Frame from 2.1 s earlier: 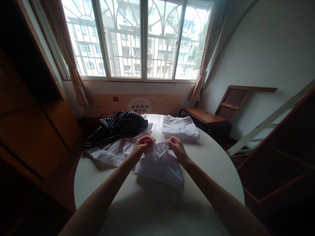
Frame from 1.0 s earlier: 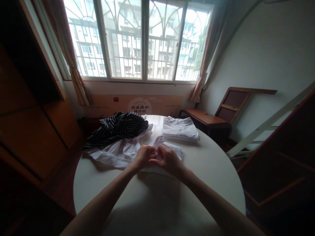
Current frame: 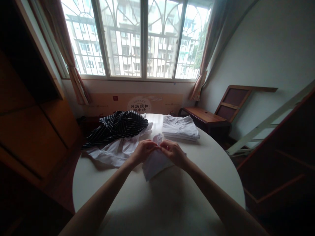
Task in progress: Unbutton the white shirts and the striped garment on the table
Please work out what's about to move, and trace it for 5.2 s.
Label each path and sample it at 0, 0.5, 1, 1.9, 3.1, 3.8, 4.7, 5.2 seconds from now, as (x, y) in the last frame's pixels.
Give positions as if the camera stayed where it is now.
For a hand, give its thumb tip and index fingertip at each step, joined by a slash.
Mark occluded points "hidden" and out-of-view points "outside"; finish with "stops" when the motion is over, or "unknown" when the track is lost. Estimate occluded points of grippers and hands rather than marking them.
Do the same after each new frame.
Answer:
white button-up shirt: (158, 161) (160, 160) (161, 144) (161, 146) (157, 180) (157, 181) (157, 174) (159, 174)
left hand: (158, 147)/(158, 148) (159, 146)/(161, 148) (152, 145)/(159, 142) (157, 148)/(158, 148) (153, 148)/(154, 150) (153, 148)/(156, 147) (151, 149)/(157, 144) (165, 159)/(162, 161)
right hand: (161, 148)/(161, 150) (165, 143)/(166, 145) (175, 135)/(175, 138) (173, 140)/(172, 137) (153, 153)/(156, 155) (158, 150)/(158, 151) (167, 142)/(167, 143) (167, 141)/(169, 142)

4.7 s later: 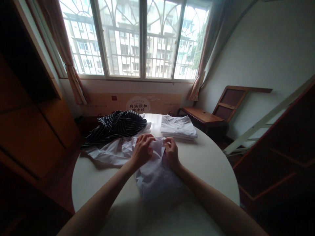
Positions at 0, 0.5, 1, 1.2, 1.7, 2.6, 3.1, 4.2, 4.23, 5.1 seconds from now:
white button-up shirt: (156, 172) (158, 172) (153, 165) (153, 166) (153, 166) (155, 164) (154, 160) (155, 161) stops
left hand: (149, 148)/(155, 143) (163, 158)/(160, 160) unknown
right hand: (165, 142)/(165, 142) (165, 140)/(167, 141) (157, 149)/(159, 152) (157, 149)/(158, 152) (157, 148)/(159, 150) (167, 141)/(169, 142) (167, 137)/(169, 137) (156, 151)/(155, 148) (156, 150)/(155, 148) (158, 148)/(157, 151)

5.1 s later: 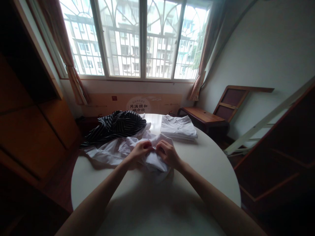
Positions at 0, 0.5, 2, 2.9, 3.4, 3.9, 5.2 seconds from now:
white button-up shirt: (156, 162) (155, 161) (158, 162) (158, 162) (158, 152) (158, 149) (164, 180)
left hand: (154, 149)/(150, 151) (153, 150)/(153, 151) (157, 150)/(156, 153) (157, 148)/(156, 151) (147, 138)/(146, 139) (128, 129)/(130, 133) (144, 156)/(143, 160)
right hand: (157, 149)/(156, 151) (157, 148)/(156, 151) (159, 147)/(161, 148) (160, 146)/(161, 146) (172, 133)/(175, 136) (190, 129)/(190, 129) (164, 146)/(168, 148)

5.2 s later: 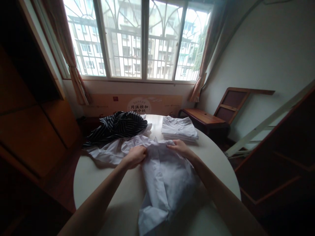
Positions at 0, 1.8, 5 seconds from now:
white button-up shirt: (165, 180) (167, 148) (165, 180)
left hand: (146, 157)/(144, 160) (95, 120)/(94, 120) (116, 127)/(111, 125)
right hand: (165, 147)/(169, 149) (232, 134)/(238, 137) (224, 150)/(220, 152)

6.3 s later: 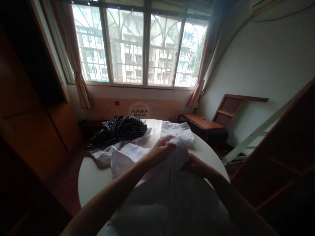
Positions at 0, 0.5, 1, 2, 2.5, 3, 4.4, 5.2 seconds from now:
white button-up shirt: (165, 180) (177, 166) (121, 105) (124, 125) stops
white button-up shirt: (178, 130) (178, 130) (178, 130) (177, 130) (176, 130) (179, 120) (165, 161) (168, 161)
left hand: (174, 143)/(176, 138) (176, 168)/(174, 156) (121, 110)/(122, 108) (135, 146)/(129, 140) (135, 153)/(132, 141) (137, 150)/(131, 140) (156, 145)/(159, 137) (158, 156)/(159, 158)

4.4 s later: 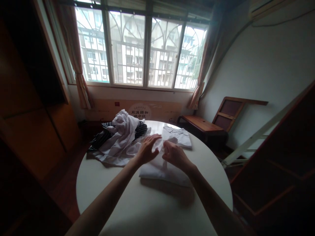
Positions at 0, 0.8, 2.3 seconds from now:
left hand: (156, 147)/(159, 139) (157, 158)/(159, 160) (159, 155)/(161, 156)
right hand: (166, 154)/(164, 149) (160, 157)/(160, 159) (163, 151)/(164, 154)

